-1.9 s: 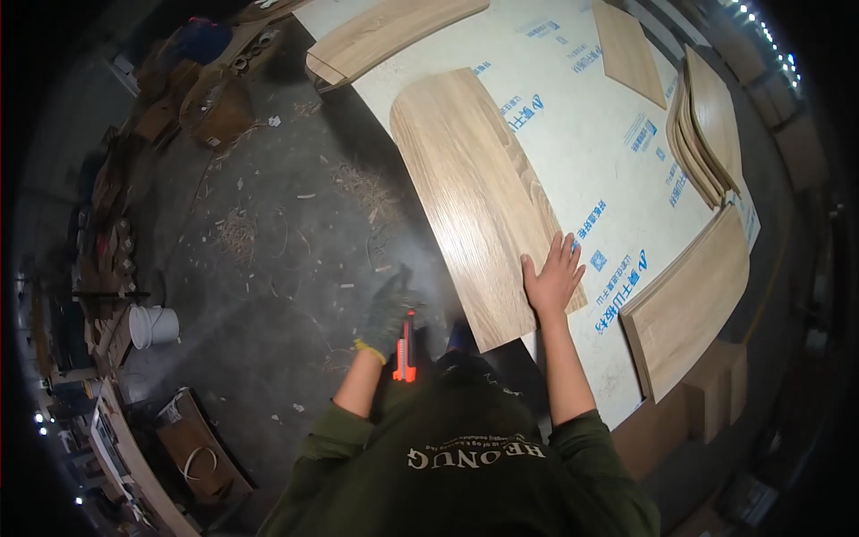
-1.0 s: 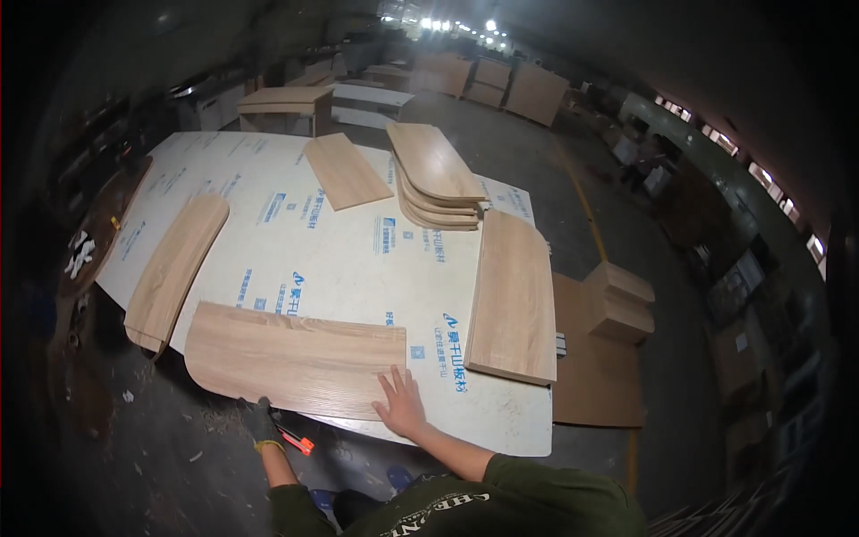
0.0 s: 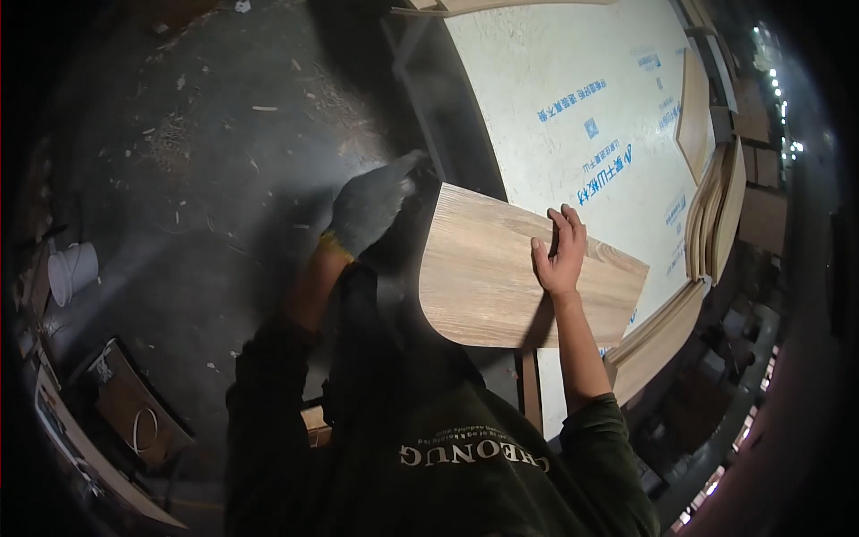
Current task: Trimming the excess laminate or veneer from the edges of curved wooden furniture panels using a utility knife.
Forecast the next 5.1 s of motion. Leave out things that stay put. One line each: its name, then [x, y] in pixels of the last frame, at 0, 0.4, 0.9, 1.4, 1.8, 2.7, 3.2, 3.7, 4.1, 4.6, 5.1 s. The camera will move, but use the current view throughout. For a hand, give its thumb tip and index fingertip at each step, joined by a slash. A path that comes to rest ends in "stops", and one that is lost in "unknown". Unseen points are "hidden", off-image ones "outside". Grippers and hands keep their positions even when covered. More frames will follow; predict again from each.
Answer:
wooden panel with a rounded corner: [523, 275] [521, 278] [521, 277] [520, 278] [519, 278] [523, 270] [524, 237] [523, 231] [517, 211] [517, 209] [510, 207]
orange utility knife: hidden hidden hidden [396, 212] [393, 208] [380, 352] [372, 300] [366, 241] [376, 234] [392, 225] [401, 240]
left hand: [402, 178]/[408, 155] [432, 202]/[452, 179] [425, 214]/[439, 182] [432, 207]/[458, 187] [425, 217]/[450, 196] [422, 337]/[428, 313] [387, 228]/[393, 199] [405, 239]/[419, 210] [414, 125]/[421, 93] [423, 207]/[444, 194] [410, 222]/[404, 213]
right hand: [534, 241]/[553, 213] [537, 244]/[556, 217] [536, 243]/[556, 217] [536, 242]/[557, 216] [535, 241]/[556, 215] [530, 227]/[551, 203] [556, 230]/[588, 212] [559, 230]/[591, 214] [557, 203]/[590, 197] stops

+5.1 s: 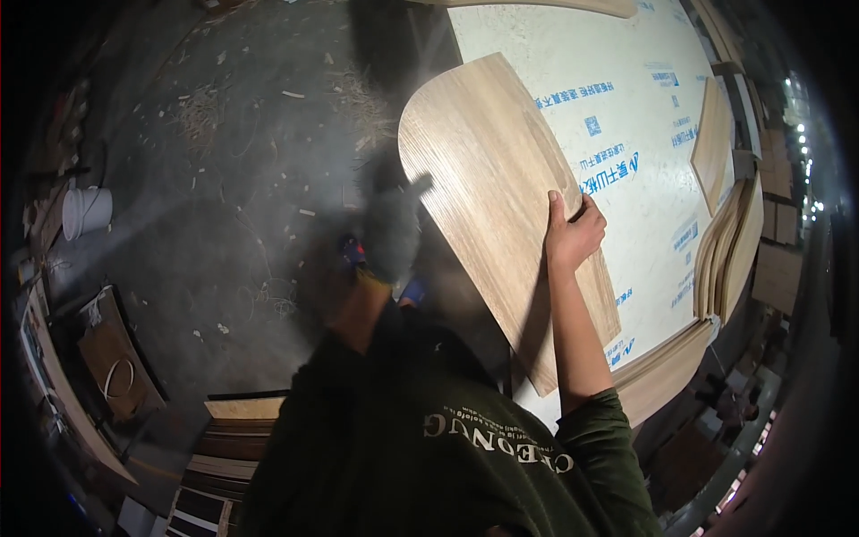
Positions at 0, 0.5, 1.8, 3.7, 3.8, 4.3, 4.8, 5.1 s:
wooden panel with a rounded corner: [506, 204] [510, 207] [523, 221] [553, 196] [544, 193] [552, 182] [554, 175] [554, 167]
orange utility knife: [389, 217] [398, 217] [450, 304] [429, 340] [439, 277] [404, 357] hidden hidden
left hand: [402, 201]/[397, 192] [419, 189]/[428, 165] [479, 288]/[483, 277] [462, 334]/[475, 320] [463, 275]/[479, 256] [451, 361]/[464, 347] [335, 314]/[334, 292] [417, 206]/[433, 175]
right hand: [555, 198]/[589, 200] [555, 194]/[591, 198] [560, 225]/[590, 213] [539, 299]/[567, 272] [537, 298]/[566, 270] [499, 304]/[539, 268] [476, 204]/[494, 152] [484, 268]/[511, 226]

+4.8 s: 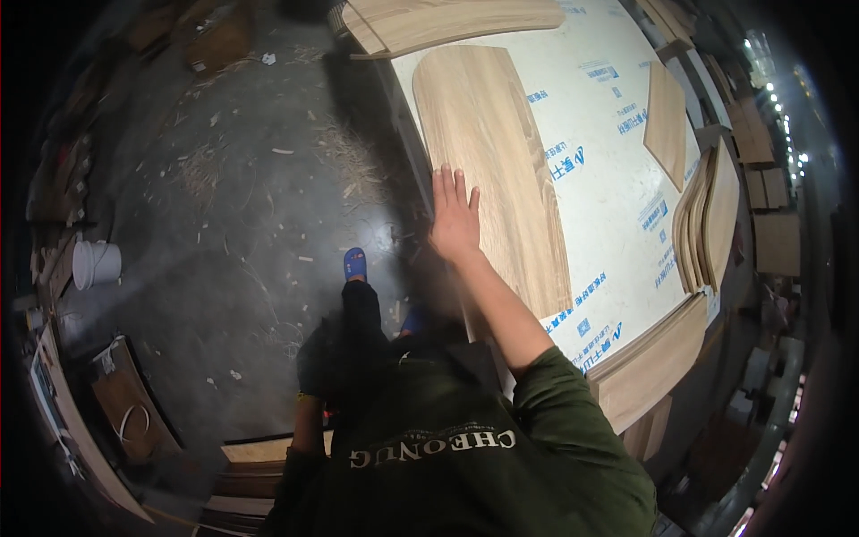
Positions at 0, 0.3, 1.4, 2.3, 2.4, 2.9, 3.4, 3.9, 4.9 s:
wooden panel with a rounded corner: [497, 181] [494, 174] [484, 198] [496, 197] [498, 207] [496, 222] [482, 204] [496, 227] [486, 227]
orange utility knife: hidden hidden [410, 273] [365, 368] [364, 368] [366, 369] [327, 295] [358, 179] [400, 274]
left hand: [329, 340]/[326, 320] [382, 230]/[391, 202] [437, 264]/[457, 247] [385, 340]/[382, 327] [379, 335]/[373, 320] [361, 335]/[370, 333] [334, 266]/[346, 255] [381, 170]/[400, 151] [413, 254]/[419, 235]
right hand: [434, 221]/[439, 173] [450, 275]/[466, 233] [522, 274]/[557, 258] [449, 299]/[468, 255] [467, 316]/[467, 274] [470, 291]/[490, 257] [377, 162]/[390, 123] [564, 274]/[589, 264] [547, 260]/[574, 256]

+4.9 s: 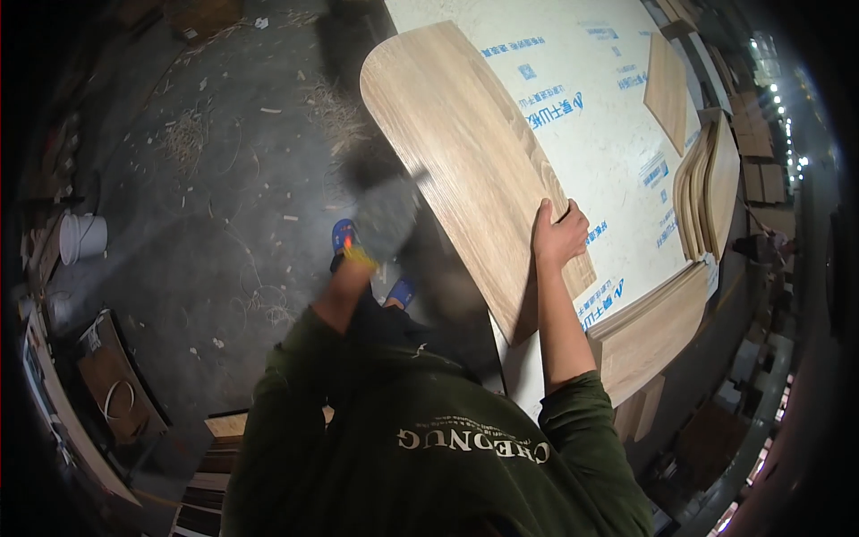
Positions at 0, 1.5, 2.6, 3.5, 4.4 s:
wooden panel with a rounded corner: [478, 168] [476, 167] [478, 160] [459, 161] hidden
orange utility knife: [383, 211] [398, 296] [363, 281] [369, 199] [366, 185]
left hand: [397, 189]/[404, 169] [464, 320]/[465, 309] [357, 235]/[373, 226] [378, 201]/[374, 179] [377, 184]/[369, 165]
right hand: [545, 204]/[573, 203] [508, 205]/[541, 182] [441, 218]/[420, 179] [481, 193]/[500, 158] unknown

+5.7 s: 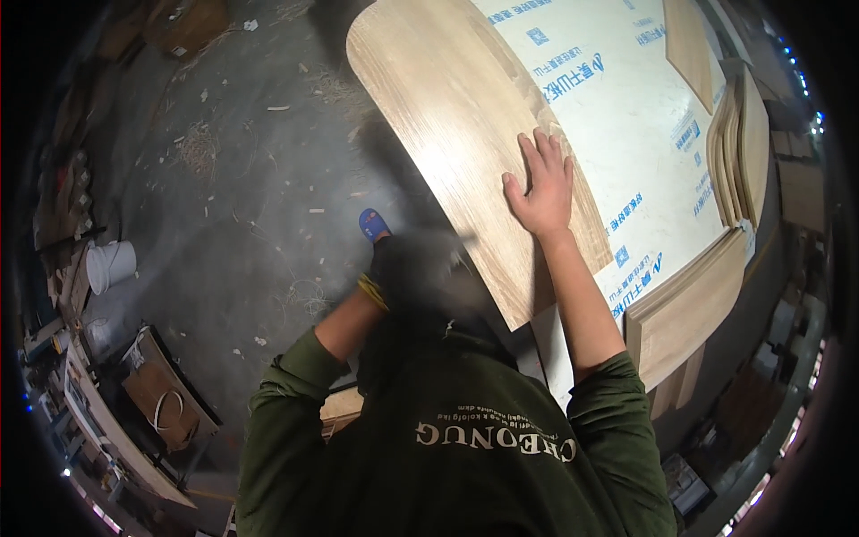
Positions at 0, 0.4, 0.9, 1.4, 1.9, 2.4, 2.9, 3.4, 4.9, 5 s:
wooden panel with a rounded corner: [481, 141] [484, 140] [484, 139] [501, 134] [492, 131] [485, 135] [510, 147] [536, 160] [532, 170] [533, 167]
orange utility knife: [423, 264] [396, 188] [324, 270] [264, 257] [224, 267] [246, 188] [231, 220] [236, 210] [337, 159] [351, 118]
left hand: [429, 233]/[424, 233] [412, 171]/[407, 167] [307, 232]/[316, 223] [268, 236]/[266, 224] [222, 237]/[222, 224] [258, 157]/[259, 143] [240, 186]/[242, 175] [247, 176]/[249, 171] [376, 159]/[401, 155] [384, 120]/[409, 112]
right hand: [509, 177]/[525, 138] [511, 173]/[526, 134] [419, 217]/[433, 159] [350, 67]/[385, 29] [384, 13]/outside [353, 56]/[387, 8] [360, 110]/[386, 44] [397, 117]/[414, 73] [423, 221]/[462, 176] [423, 216]/[461, 171]

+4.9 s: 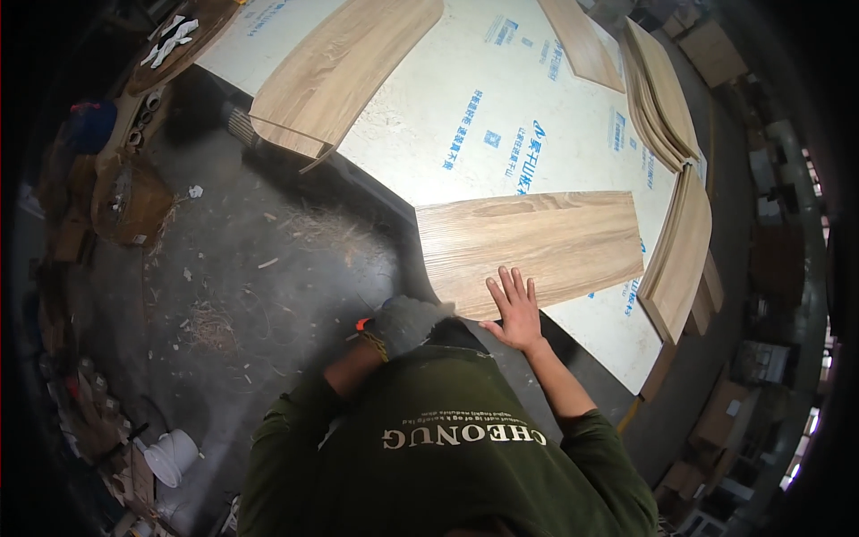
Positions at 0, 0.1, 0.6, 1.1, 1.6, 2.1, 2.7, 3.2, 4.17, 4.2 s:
wooden panel with a rounded corner: [534, 250] [535, 248] [534, 247] [533, 247] [527, 243] [516, 229] [495, 228] stops
orange utility knife: [400, 315] [395, 281] [390, 259] [394, 301] [393, 302] [361, 281] [405, 298] [422, 303] [453, 311] [465, 312]
left hand: [430, 303]/[444, 290] [422, 272]/[435, 257] [419, 253]/[435, 235] [425, 296]/[439, 281] [424, 305]/[422, 296] [374, 262]/[372, 236] [413, 278]/[412, 252] [432, 286]/[430, 262] [458, 297]/[455, 273] [475, 300]/[475, 277]
right hand: [480, 324]/[491, 280] [478, 320]/[488, 276] [477, 317]/[488, 274] [476, 317]/[487, 274] [469, 310]/[480, 267] [449, 293]/[452, 250] [588, 225]/[604, 200] [589, 236]/[607, 213] stops

